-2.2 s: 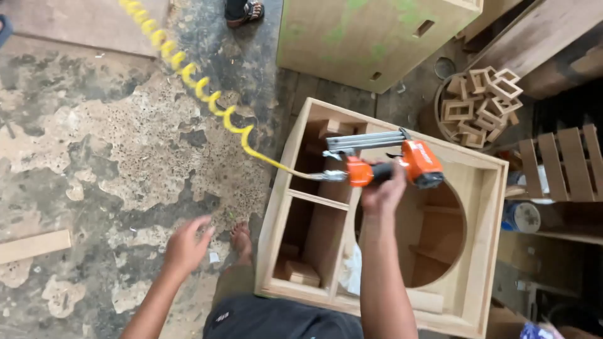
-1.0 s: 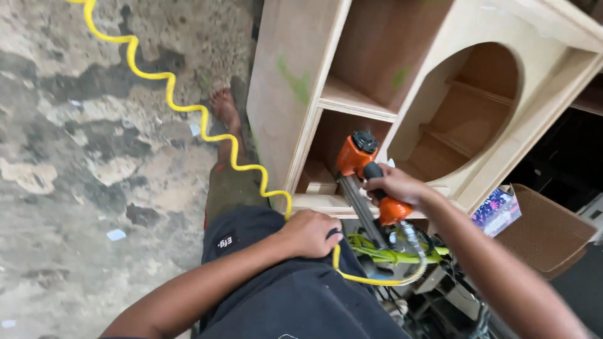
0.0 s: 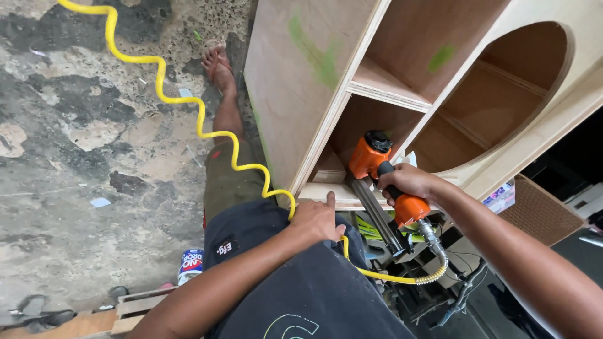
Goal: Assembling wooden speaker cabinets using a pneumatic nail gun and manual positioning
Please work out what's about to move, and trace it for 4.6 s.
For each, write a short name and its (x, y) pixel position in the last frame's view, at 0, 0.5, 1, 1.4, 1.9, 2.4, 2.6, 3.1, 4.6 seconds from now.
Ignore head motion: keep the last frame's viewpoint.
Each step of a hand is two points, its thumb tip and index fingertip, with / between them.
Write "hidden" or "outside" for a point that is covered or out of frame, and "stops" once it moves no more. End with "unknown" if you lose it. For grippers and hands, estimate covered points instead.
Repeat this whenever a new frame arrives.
orange pneumatic nail gun: (384, 186) (385, 187) (392, 194) (351, 180) (346, 185) (351, 191) (350, 192) (346, 186) (334, 219)
yellow coiled air hose: (200, 108) (205, 104) (207, 103) (159, 127) (180, 123) (184, 126) (185, 123) (181, 119) (179, 101)
left hand: (344, 227)/(330, 195) (342, 225)/(330, 194) (342, 226)/(330, 196) (291, 210)/(271, 173) (294, 198)/(279, 175) stops
right hand: (381, 187)/(380, 189) (380, 187)/(380, 188) (391, 196)/(389, 198) (349, 185)/(346, 183) (347, 189)/(343, 186) (350, 199)/(346, 196) (350, 200)/(346, 198) (344, 189)/(340, 186) (345, 216)/(332, 212)

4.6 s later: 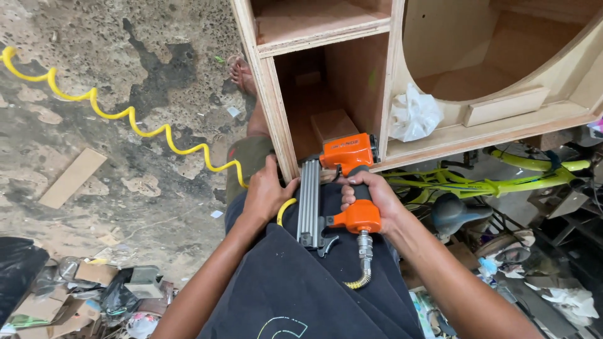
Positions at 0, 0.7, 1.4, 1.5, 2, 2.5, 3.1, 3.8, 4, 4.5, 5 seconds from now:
orange pneumatic nail gun: (341, 188) (339, 193) (328, 165) (330, 166) (327, 163) (328, 169) (326, 158) (327, 143) (328, 143) (329, 179) (331, 180)
yellow coiled air hose: (141, 130) (136, 132) (111, 158) (99, 142) (80, 106) (66, 109) (62, 102) (55, 94) (67, 92) (42, 140) (50, 151)
left hand: (298, 181)/(278, 163) (298, 182)/(278, 164) outside outside outside outside outside outside outside outside outside
right hand: (351, 182)/(339, 181) (349, 188)/(339, 184) (342, 162)/(326, 154) (342, 162)/(326, 153) (342, 157)/(323, 150) (342, 167)/(330, 162) (342, 154)/(324, 145) (344, 142)/(333, 141) (343, 145)/(336, 145) (340, 175)/(337, 176) (340, 175)/(343, 179)

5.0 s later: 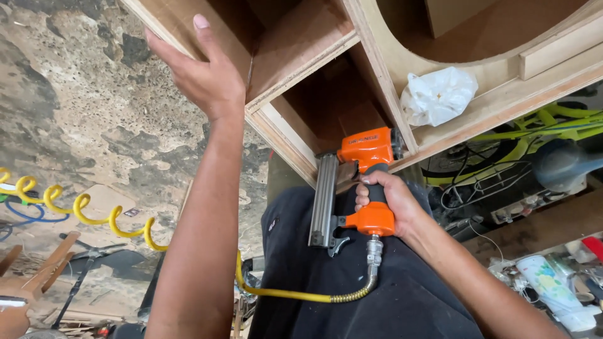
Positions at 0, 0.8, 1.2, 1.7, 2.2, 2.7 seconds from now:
orange pneumatic nail gun: (356, 186) (367, 200) (387, 188) (418, 168) (419, 177) (454, 185)
yellow coiled air hose: (141, 231) (138, 252) (76, 218) (94, 209) (121, 265) (159, 289)
left hand: (198, 19)/(142, 32) (200, 18)/(145, 27) (205, 27)/(159, 29) (192, 60)/(161, 39) (246, 119)/(261, 119) (278, 150)/(273, 141)
right hand: (365, 180)/(368, 183) (377, 195)/(373, 192) (394, 177)/(393, 182) (417, 166)/(419, 173) (427, 166)/(424, 169) (463, 174)/(465, 177)

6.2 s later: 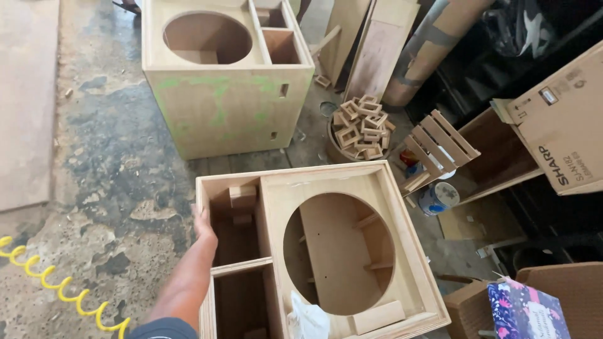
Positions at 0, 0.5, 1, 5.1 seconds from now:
orange pneumatic nail gun: hidden hidden outside (348, 333)
yellow coiled air hose: hidden hidden (46, 287) (23, 279)
left hand: (216, 214)/(220, 207) (264, 251)/(258, 236) (185, 332)/(176, 315) unknown

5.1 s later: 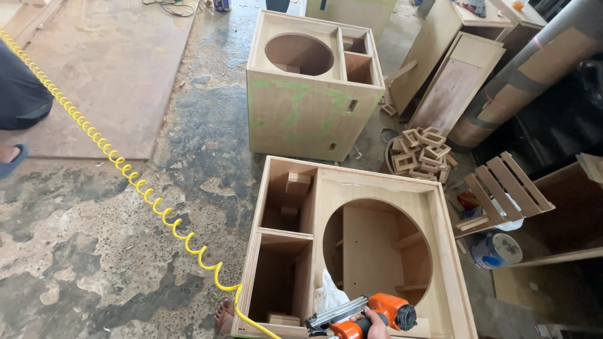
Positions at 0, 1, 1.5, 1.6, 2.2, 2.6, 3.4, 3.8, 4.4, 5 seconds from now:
orange pneumatic nail gun: (363, 317) (357, 321) (358, 323) (358, 325) (362, 323) (358, 328) (324, 307) (320, 327) (337, 299) (307, 297)
yellow coiled air hose: (141, 186) (141, 189) (141, 189) (142, 190) (152, 200) (167, 210) (177, 204) (187, 209) (179, 241) (186, 291)
right hand: (365, 307)/(362, 316) (361, 310)/(358, 318) (362, 312)/(364, 320) (363, 314)/(365, 322) (365, 314)/(368, 318) (360, 318)/(362, 323) (327, 302)/(323, 300) (325, 326)/(324, 320) (331, 297)/(334, 298) (299, 302)/(306, 302)

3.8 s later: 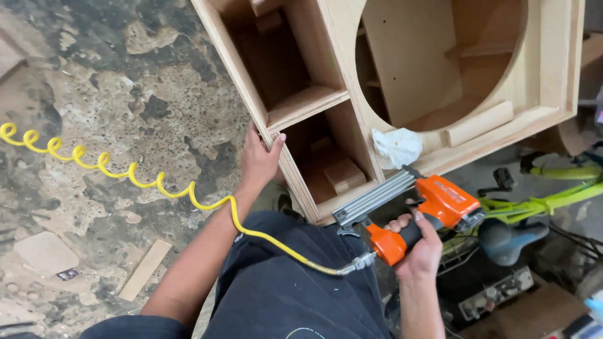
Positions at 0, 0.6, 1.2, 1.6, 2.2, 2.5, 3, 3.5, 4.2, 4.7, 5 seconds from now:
orange pneumatic nail gun: (410, 217) (422, 181) (370, 170) (358, 163) (354, 165) (358, 165) (352, 164) (357, 166) (350, 166) (367, 163) (364, 162)
yellow coiled air hose: (160, 181) (192, 208) (244, 237) (237, 206) (230, 231) (235, 226) (226, 232) (225, 248) (221, 233) (227, 244) (225, 232)
left hand: (282, 135)/(250, 122) (282, 189)/(270, 171) (326, 210)/(288, 183) (327, 210)/(292, 179) stops
right hand: (416, 216)/(410, 204) (414, 185)/(413, 175) (363, 181)/(372, 180) (353, 170)/(364, 168) (350, 177)/(355, 178) (355, 175)/(359, 179) (347, 173)/(353, 179) (354, 177)/(356, 181) (347, 176)/(351, 180) (362, 170)/(367, 170) (358, 171)/(363, 170)

